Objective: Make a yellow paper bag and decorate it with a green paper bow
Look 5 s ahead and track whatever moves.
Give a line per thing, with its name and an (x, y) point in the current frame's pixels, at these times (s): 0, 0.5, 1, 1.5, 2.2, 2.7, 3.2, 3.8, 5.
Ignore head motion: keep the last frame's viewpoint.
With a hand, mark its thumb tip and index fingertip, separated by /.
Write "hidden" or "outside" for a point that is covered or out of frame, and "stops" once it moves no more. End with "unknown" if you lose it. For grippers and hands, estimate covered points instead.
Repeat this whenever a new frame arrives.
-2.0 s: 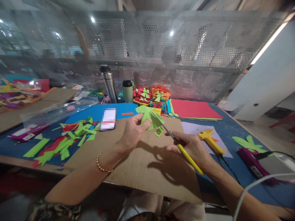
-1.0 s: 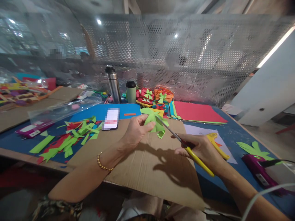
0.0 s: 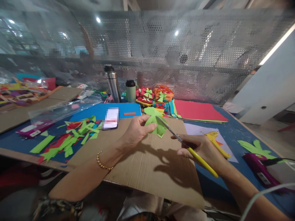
green paper bow: (155, 119) (156, 120) (156, 120) (155, 120) (167, 161) (176, 131) (183, 125) (182, 126) (168, 126)
yellow-handled scissors: (186, 145) (187, 147) (187, 147) (201, 144) (191, 144) (206, 129) (212, 128) (215, 132) (190, 135)
left hand: (160, 126)/(154, 128) (161, 127)/(158, 128) (161, 128)/(158, 129) (156, 126)/(154, 128) (157, 169)/(155, 169) (162, 119)/(163, 129) (193, 143)/(191, 146) (202, 135)/(191, 135) (175, 132)/(171, 134)
right hand: (171, 150)/(174, 149) (174, 152)/(170, 146) (174, 152)/(174, 151) (185, 147)/(186, 145) (173, 154)/(167, 134) (185, 131)/(186, 119) (194, 126)/(196, 116) (193, 128)/(197, 118) (172, 135)/(175, 125)

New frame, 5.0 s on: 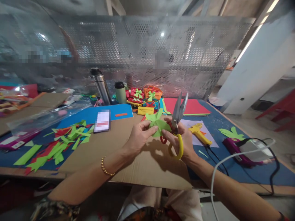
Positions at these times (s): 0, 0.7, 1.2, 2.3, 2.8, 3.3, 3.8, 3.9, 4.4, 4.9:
green paper bow: (156, 122) (141, 110) (144, 113) (144, 114) (143, 113) (145, 114) (145, 116) (145, 116) (146, 118) (147, 119)
yellow-handled scissors: (176, 128) (169, 139) (170, 139) (170, 139) (173, 139) (177, 140) (177, 141) stops
left hand: (161, 127)/(159, 129) (143, 115)/(140, 119) (147, 118)/(143, 122) (147, 119)/(145, 121) (146, 119)/(144, 121) (147, 120)/(146, 121) (148, 120)/(146, 122) (148, 120)/(146, 122) (148, 122)/(146, 125) (149, 122)/(146, 126)
right hand: (160, 130)/(163, 121) (156, 140)/(163, 140) (156, 137)/(161, 138) (156, 137)/(166, 142) (157, 139)/(163, 140) (161, 142)/(169, 141) (162, 142)/(165, 138) (162, 143)/(166, 139) (163, 143)/(164, 136) (163, 144)/(165, 141)

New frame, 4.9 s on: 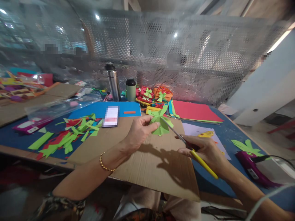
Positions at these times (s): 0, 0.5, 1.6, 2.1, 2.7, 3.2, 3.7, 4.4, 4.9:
green paper bow: (160, 120) (160, 121) (160, 123) (148, 108) (151, 113) (151, 111) (150, 111) (153, 112) (154, 113)
yellow-handled scissors: (190, 149) (191, 150) (192, 151) (183, 145) (174, 142) stops
left hand: (161, 124)/(158, 127) (162, 125)/(160, 127) (162, 126)/(159, 129) (150, 111)/(144, 116) (154, 114)/(151, 119) (153, 114)/(153, 120) (157, 113)/(153, 120) (155, 115)/(151, 119) (156, 116)/(152, 119)
right hand: (175, 149)/(174, 145) (176, 150)/(179, 151) (176, 151)/(177, 151) (169, 147)/(165, 143) (161, 142)/(159, 140) (162, 139)/(160, 139) (161, 140)/(160, 140) stops

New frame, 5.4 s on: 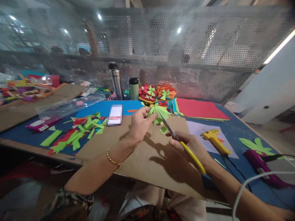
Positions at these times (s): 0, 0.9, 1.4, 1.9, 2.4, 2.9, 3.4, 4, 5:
green paper bow: (158, 112) (158, 112) (159, 112) (159, 112) (160, 113) (160, 114) (161, 117) (155, 110) (156, 112)
left hand: (160, 113)/(156, 113) (161, 114)/(157, 113) (160, 114)/(156, 113) (160, 115)/(157, 113) (163, 116)/(159, 114) (164, 117)/(161, 116) (162, 118)/(160, 122) (160, 114)/(158, 117) (162, 116)/(160, 118)
right hand: (165, 140)/(165, 139) (167, 140)/(164, 139) (166, 141)/(166, 142) (166, 141)/(171, 149) (168, 142)/(165, 138) (169, 142)/(165, 139) (167, 143)/(167, 143) (171, 141)/(165, 139) (168, 144)/(166, 140)

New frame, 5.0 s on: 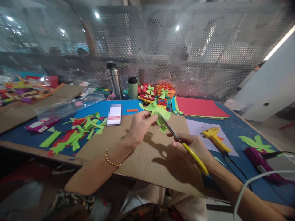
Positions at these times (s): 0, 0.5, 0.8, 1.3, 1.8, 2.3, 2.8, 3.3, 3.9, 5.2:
green paper bow: (155, 111) (156, 112) (156, 112) (156, 112) (150, 105) (155, 108) (156, 111) (157, 113) (157, 114) (159, 116)
yellow-handled scissors: (181, 142) (181, 142) (181, 143) (181, 144) (186, 146) (186, 145) (186, 144) (185, 144) (186, 145) (190, 147)
left hand: (161, 115)/(159, 117) (160, 116)/(159, 118) (160, 116)/(159, 119) (161, 116)/(160, 119) (154, 111)/(151, 113) (157, 116)/(155, 117) (158, 118)/(158, 117) (159, 119)/(157, 120) (156, 120)/(158, 121) (155, 122)/(153, 122)
right hand: (167, 143)/(165, 139) (166, 142)/(165, 142) (167, 143)/(164, 138) (167, 144)/(164, 139) (171, 148)/(172, 149) (172, 148)/(172, 148) (172, 146)/(169, 144) (171, 145)/(167, 142) (172, 148)/(170, 147) (178, 152)/(175, 155)

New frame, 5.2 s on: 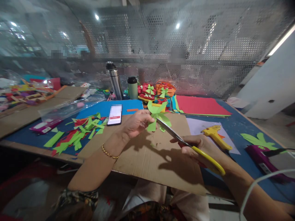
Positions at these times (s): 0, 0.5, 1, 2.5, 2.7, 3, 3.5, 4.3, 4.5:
green paper bow: (157, 115) (158, 115) (179, 146) (185, 125) (186, 124) (193, 123) (184, 122) (181, 121) (181, 122)
yellow-handled scissors: (189, 145) (201, 137) (200, 135) (217, 129) (222, 132) (229, 130) (207, 128) (204, 128) (203, 128)
left hand: (154, 121)/(152, 120) (156, 124)/(160, 124) (170, 153)/(178, 159) (203, 131)/(192, 136) (204, 132)/(193, 132) (208, 133)/(195, 130) (190, 130)/(186, 130) (187, 127)/(183, 129) (187, 127)/(182, 130)
right hand: (176, 149)/(174, 153) (183, 136)/(180, 135) (185, 131)/(177, 128) (195, 125)/(198, 118) (196, 127)/(203, 119) (200, 127)/(207, 117) (188, 127)/(190, 118) (185, 126)/(188, 119) (186, 127)/(188, 122)

